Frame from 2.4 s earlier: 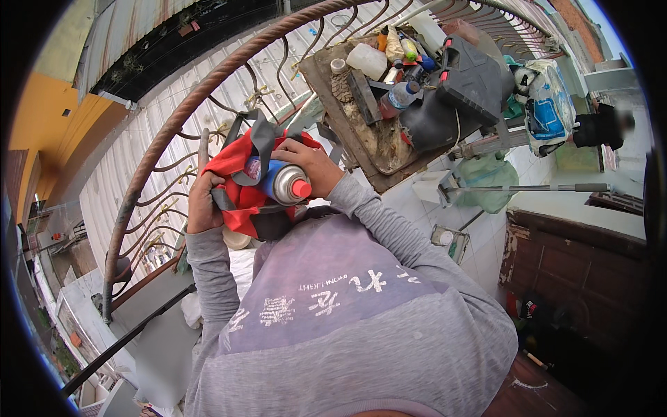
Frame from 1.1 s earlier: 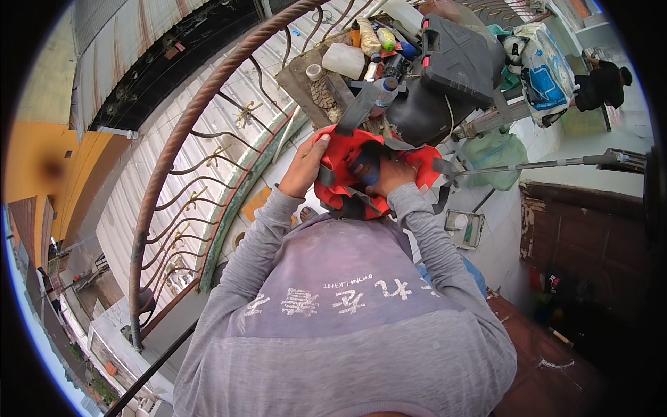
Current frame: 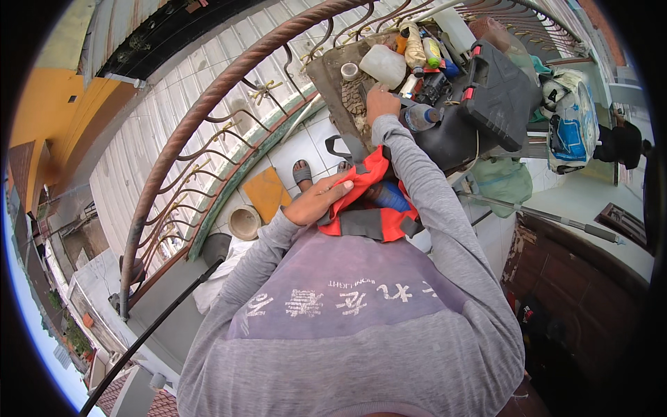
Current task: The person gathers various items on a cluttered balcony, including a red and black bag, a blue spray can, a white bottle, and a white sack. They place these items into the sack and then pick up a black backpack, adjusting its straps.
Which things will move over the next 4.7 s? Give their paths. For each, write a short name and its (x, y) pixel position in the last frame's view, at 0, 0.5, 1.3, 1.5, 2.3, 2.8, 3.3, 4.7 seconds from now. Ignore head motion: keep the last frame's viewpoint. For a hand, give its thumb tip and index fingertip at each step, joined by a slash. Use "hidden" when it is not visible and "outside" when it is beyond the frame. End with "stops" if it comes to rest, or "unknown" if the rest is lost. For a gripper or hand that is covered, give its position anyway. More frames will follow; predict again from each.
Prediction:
red and black fabric bag: (370, 200) (358, 206) (388, 181) (389, 182) (396, 178) (400, 253) (431, 281) (417, 294)
blue spray can with red cap: (388, 196) (382, 214) (402, 194) (406, 196) (409, 195) hidden hidden hidden
dark rectangular block: hidden (345, 117) (495, 172) (498, 205) (510, 241) (442, 280) (434, 309) hidden
left hand: (348, 184)/(357, 176) (348, 179)/(362, 179) (370, 139)/(380, 138) (370, 141)/(380, 138) (371, 134)/(379, 130) (394, 237)/(395, 243) (433, 279)/(428, 278) (397, 295)/(398, 281)
right hand: (366, 108)/(377, 89) (360, 134)/(369, 122) (500, 185)/(492, 154) (516, 217)/(496, 167) (510, 246)/(519, 200) (457, 283)/(447, 265) (443, 308)/(437, 306) (453, 182)/(464, 170)

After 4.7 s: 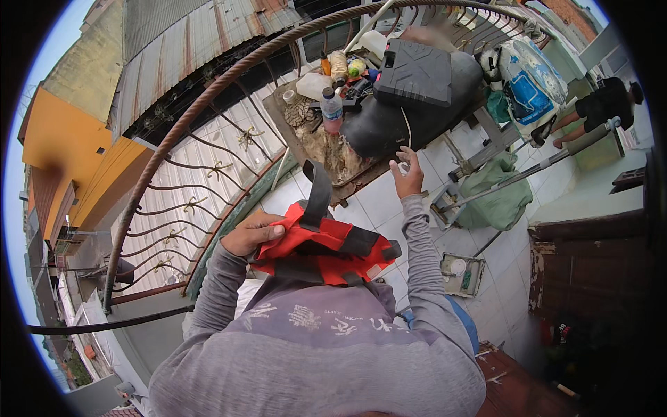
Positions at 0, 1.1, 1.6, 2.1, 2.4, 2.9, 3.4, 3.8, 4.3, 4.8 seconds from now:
red and black fabric bag: (323, 246) (280, 124) (261, 126) (226, 153) (225, 157) (237, 134) (260, 129) (268, 178) (271, 303) (258, 368)
blue spray can with red cap: hidden hidden hidden (236, 153) hidden hidden hidden hidden (275, 308) (257, 372)
long flat black bar with white logo: hidden (370, 68) (251, 159) hidden hidden hidden hidden hidden hidden hidden
small white jar: (290, 97) (290, 97) (290, 97) (290, 97) (292, 102) (267, 93) (315, 92) (315, 128) (269, 205) (223, 270)
left hand: (282, 228)/(299, 230) (247, 105)/(266, 107) (219, 121)/(235, 120) (181, 157)/(196, 152) (188, 158)/(202, 153) (202, 129)/(218, 127) (222, 116)/(238, 113) (242, 181)/(254, 176) (259, 320)/(262, 307) (255, 394)/(254, 383)
right hand: (394, 166)/(403, 152) (441, 97)/(439, 91) (247, 166)/(247, 139) (256, 123)/(258, 120) (290, 108)/(293, 95) (264, 85)/(270, 88) (327, 96)/(318, 94) (330, 120)/(321, 121) (263, 197)/(270, 206) (239, 270)/(247, 264)

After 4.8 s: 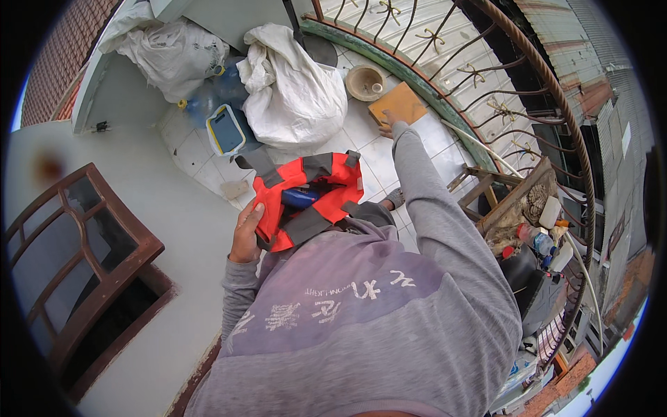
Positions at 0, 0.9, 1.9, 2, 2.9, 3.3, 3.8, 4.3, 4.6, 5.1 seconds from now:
red and black fabric bag: (305, 198) (477, 230) (549, 222) (549, 214) (541, 227) (505, 241) (477, 236) (449, 225) (449, 231) (529, 222)
white plastic jug with red cap: (549, 212) (549, 212) (542, 206) (540, 211) (531, 302) (442, 286) (364, 196) (291, 102) hidden hidden
left hand: (262, 203)/(273, 188) (509, 186)/(503, 185) (552, 221)/(538, 230) (551, 213)/(540, 223) (553, 213)/(537, 220) (543, 228)/(525, 230) (503, 273)/(489, 267) (482, 273)/(465, 268) (470, 245)/(455, 237) (551, 217)/(532, 218)
right hand: (383, 110)/(385, 115) (469, 272)/(476, 259) (533, 211)/(551, 200) (536, 210)/(552, 200) (530, 317)/(532, 316) (430, 302)/(432, 293) (349, 187)/(354, 189) (296, 104)/(298, 97) (308, 174)/(305, 175) (486, 273)/(481, 289)

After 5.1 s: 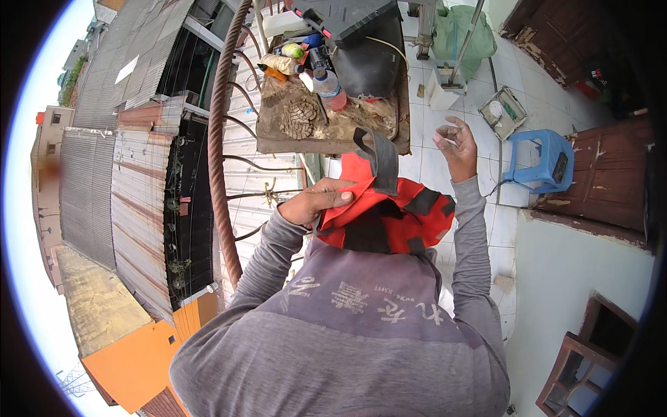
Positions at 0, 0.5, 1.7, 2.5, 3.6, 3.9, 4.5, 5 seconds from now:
red and black fabric bag: (384, 208) (295, 163) (276, 120) (272, 141) (270, 123) (258, 111) (273, 110) (248, 87)
blue spray can with red cap: hidden hidden hidden hidden hidden hidden (284, 106) (262, 84)
clear bottle of pink liquid with blue cap: (328, 89) (327, 86) (372, 102) (330, 94) (331, 90) stops
beige-coated bottle with dark cap: (279, 65) (279, 65) (279, 65) (279, 65) (279, 65) (280, 50) outside (371, 1)
left hand: (348, 193)/(368, 195) (238, 162)/(263, 159) (229, 101)/(236, 105) (273, 130)/(266, 119) (275, 124)/(251, 92) (263, 119)/(242, 80) (279, 107)/(269, 76) (247, 92)/(242, 48)
right hand: (434, 139)/(445, 119) (323, 91)/(337, 70) (365, 107)/(390, 88) (324, 103)/(337, 80) (288, 72)/(293, 52) (281, 39)/(285, 39) outside outside

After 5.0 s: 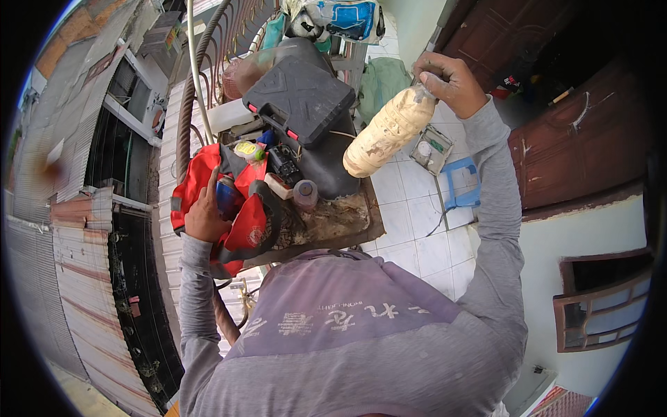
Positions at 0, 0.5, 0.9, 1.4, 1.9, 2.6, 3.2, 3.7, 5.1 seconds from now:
red and black fabric bag: (224, 208) (235, 234) stops
blue spray can with red cap: (226, 196) (174, 190) (338, 240) (314, 218) (316, 218) (316, 218) (316, 218) hidden hidden
beige-coated bottle with dark cap: (388, 131) (354, 210) (380, 204) (402, 220) (395, 226) (419, 228) (445, 217) (441, 213) (521, 318)
left hand: (227, 217)/(214, 166) (194, 192)/(147, 166) (334, 256)/(349, 215) (359, 227)/(363, 200) (392, 216)/(396, 202) (426, 205)/(428, 191) (410, 170)/(435, 152) (445, 212)/(447, 185) (539, 323)/(530, 324)
right hand: (416, 82)/(418, 82) (348, 203)/(358, 189) (371, 204)/(383, 194) (393, 226)/(394, 203) (386, 241)/(387, 212) (407, 240)/(407, 208) (423, 215)/(450, 197) (422, 225)/(441, 196) (515, 315)/(522, 315)

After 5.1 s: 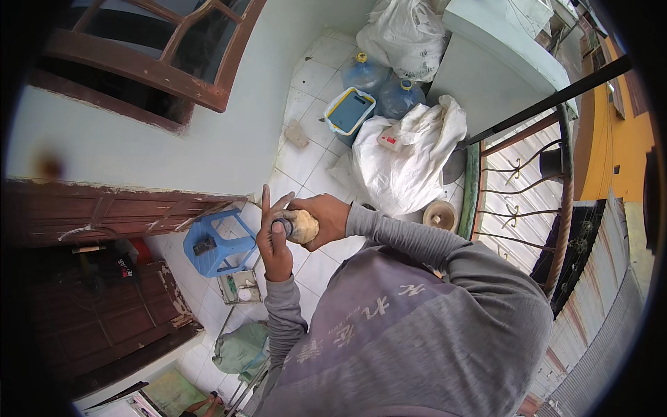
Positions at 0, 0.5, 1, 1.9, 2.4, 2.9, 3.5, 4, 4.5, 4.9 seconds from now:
beige-coated bottle with dark cap: (298, 226) (397, 149) (396, 92) (423, 24) outside outside (414, 19) (382, 78) (374, 165) (363, 193)
white woven sack: hidden hidden hidden (372, 41) (361, 30) (322, 31) (319, 76) (310, 72) (300, 62) (337, 109)
left hand: (279, 223)/(293, 211) (318, 105)/(324, 107) (318, 77)/(318, 77) (390, 48)/(394, 40) (357, 24)/(356, 15) (297, 41)/(298, 37) (302, 66)/(286, 73) (282, 64)/(279, 68) (259, 33)/(254, 27) (303, 73)/(306, 57)
right hand: (306, 246)/(292, 217) (384, 158)/(396, 135) (385, 92)/(415, 74) (417, 23)/(438, 16) outside outside (409, 21)/(420, 13) (371, 80)/(390, 73) (360, 163)/(387, 153) (345, 188)/(382, 180)

